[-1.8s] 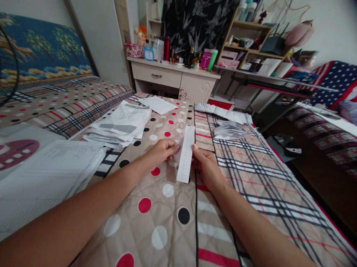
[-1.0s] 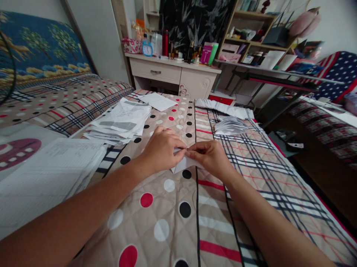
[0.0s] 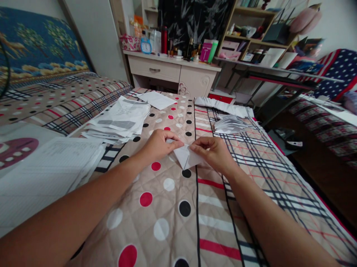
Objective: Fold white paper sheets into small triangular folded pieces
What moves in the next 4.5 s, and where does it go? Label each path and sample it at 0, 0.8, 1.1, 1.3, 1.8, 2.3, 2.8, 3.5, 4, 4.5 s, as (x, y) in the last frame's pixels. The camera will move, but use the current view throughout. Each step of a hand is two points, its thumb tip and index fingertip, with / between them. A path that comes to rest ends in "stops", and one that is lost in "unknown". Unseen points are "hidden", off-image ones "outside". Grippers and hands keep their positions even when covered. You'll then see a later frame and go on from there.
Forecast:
folded white paper: (186, 155) (184, 150) (189, 153) (186, 150) (186, 153) (186, 154) (185, 154) (185, 152) (190, 146) (194, 148)
left hand: (184, 143)/(182, 144) (176, 134)/(174, 133) (189, 139)/(185, 149) (188, 139)/(186, 149) (189, 141)/(188, 153) (190, 142)/(187, 155) (187, 144)/(184, 155) (181, 152)/(184, 143) (177, 147)/(190, 143) (186, 154)/(185, 156)
right hand: (191, 147)/(191, 151) (188, 152)/(193, 154) (184, 149)/(192, 151) (185, 147)/(187, 151) (186, 146)/(186, 153) (186, 147)/(186, 155) (184, 147)/(187, 157) (187, 156)/(186, 151) (196, 150)/(194, 143) (192, 150)/(194, 145)

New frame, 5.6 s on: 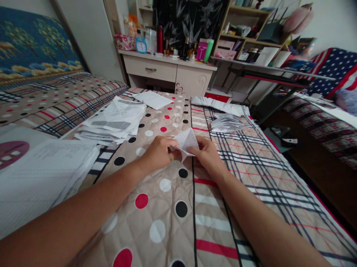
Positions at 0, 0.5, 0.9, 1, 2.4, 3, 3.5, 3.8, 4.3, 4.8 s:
folded white paper: (186, 144) (182, 146) (182, 144) (181, 144) (183, 154) (182, 157) (183, 158) (176, 150) stops
left hand: (178, 153)/(179, 155) (186, 153)/(179, 151) (185, 152)/(178, 151) (187, 152)/(180, 150) (180, 149)/(182, 148) (178, 144)/(178, 145) (180, 146)/(181, 148) (181, 141)/(176, 135) (176, 133)/(176, 137) (183, 146)/(185, 153)
right hand: (187, 148)/(186, 145) (189, 140)/(186, 136) (185, 145)/(186, 133) (187, 143)/(186, 138) (186, 142)/(189, 150) (183, 145)/(190, 153) (184, 148)/(191, 154) (183, 148)/(187, 152) (190, 139)/(186, 144) (181, 148)/(183, 148)

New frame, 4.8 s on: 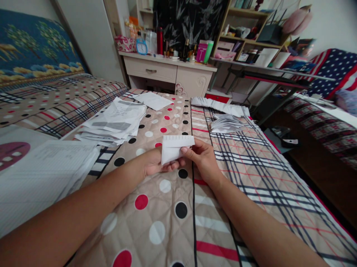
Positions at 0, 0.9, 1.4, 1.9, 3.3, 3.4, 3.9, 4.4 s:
folded white paper: (175, 148) (180, 155) (180, 157) (182, 159) (178, 157) (179, 157) (183, 145) (184, 145)
left hand: (183, 147)/(185, 154) (176, 143)/(181, 140) (177, 143)/(181, 143) (179, 147)/(184, 146) (183, 143)/(183, 140) (183, 143)/(183, 140) (185, 143)/(187, 145) (186, 145)/(188, 145)
right hand: (181, 149)/(182, 149) (184, 145)/(183, 153) (183, 146)/(192, 158) (183, 148)/(188, 151) (188, 142)/(187, 148) (189, 143)/(188, 147) (193, 146)/(191, 146) (195, 147)/(192, 148)

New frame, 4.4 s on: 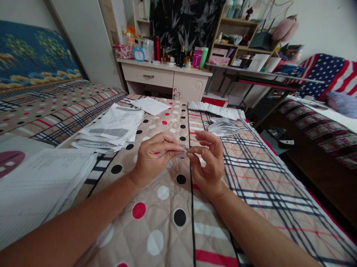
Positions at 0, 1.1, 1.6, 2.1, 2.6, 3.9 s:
folded white paper: (181, 151) (177, 152) (177, 156) (178, 165) (179, 169) (175, 170)
left hand: (183, 150)/(185, 150) (185, 153)/(183, 151) (181, 147)/(181, 149) (182, 153)/(180, 155) (182, 162)/(177, 164) (173, 169)/(176, 161)
right hand: (192, 153)/(188, 153) (189, 152)/(185, 153) (185, 151)/(185, 152) (180, 151)/(181, 158) (179, 155)/(180, 161) (175, 165)/(180, 166)

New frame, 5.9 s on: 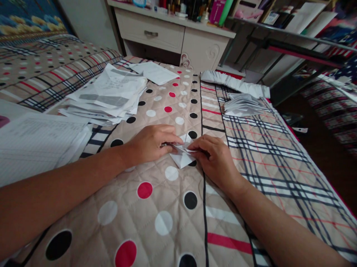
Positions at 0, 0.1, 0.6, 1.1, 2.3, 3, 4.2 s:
left hand: (175, 145)/(183, 145) (173, 144)/(182, 149) (167, 144)/(179, 154) (175, 143)/(178, 148) (166, 142)/(173, 151) (162, 143)/(171, 155) (186, 160)/(180, 153)
right hand: (195, 151)/(189, 151) (196, 149)/(189, 153) (195, 154)/(187, 160) (194, 150)/(188, 152) (195, 152)/(188, 160) (191, 155)/(187, 162) (199, 156)/(195, 154)

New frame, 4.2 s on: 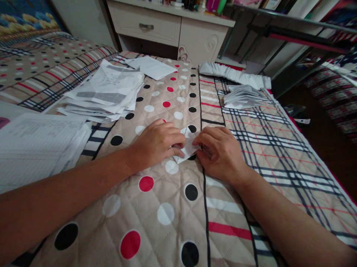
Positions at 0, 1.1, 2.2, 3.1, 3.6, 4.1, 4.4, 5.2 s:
folded white paper: (186, 145) (187, 146) (186, 146) (190, 138) (193, 145) (191, 145) (191, 143) (192, 135)
left hand: (185, 154)/(179, 148) (183, 152)/(188, 153) (182, 153)/(177, 144) (191, 149)/(183, 137) (197, 150)/(188, 144) (195, 147)/(187, 143) (190, 143)/(184, 145) (191, 148)/(185, 145)
right hand: (198, 150)/(195, 148) (196, 146)/(201, 151) (193, 146)/(201, 149) (192, 150)/(200, 150) (197, 156)/(203, 154) (197, 152)/(199, 152) (201, 151)/(198, 149) (199, 146)/(201, 149)

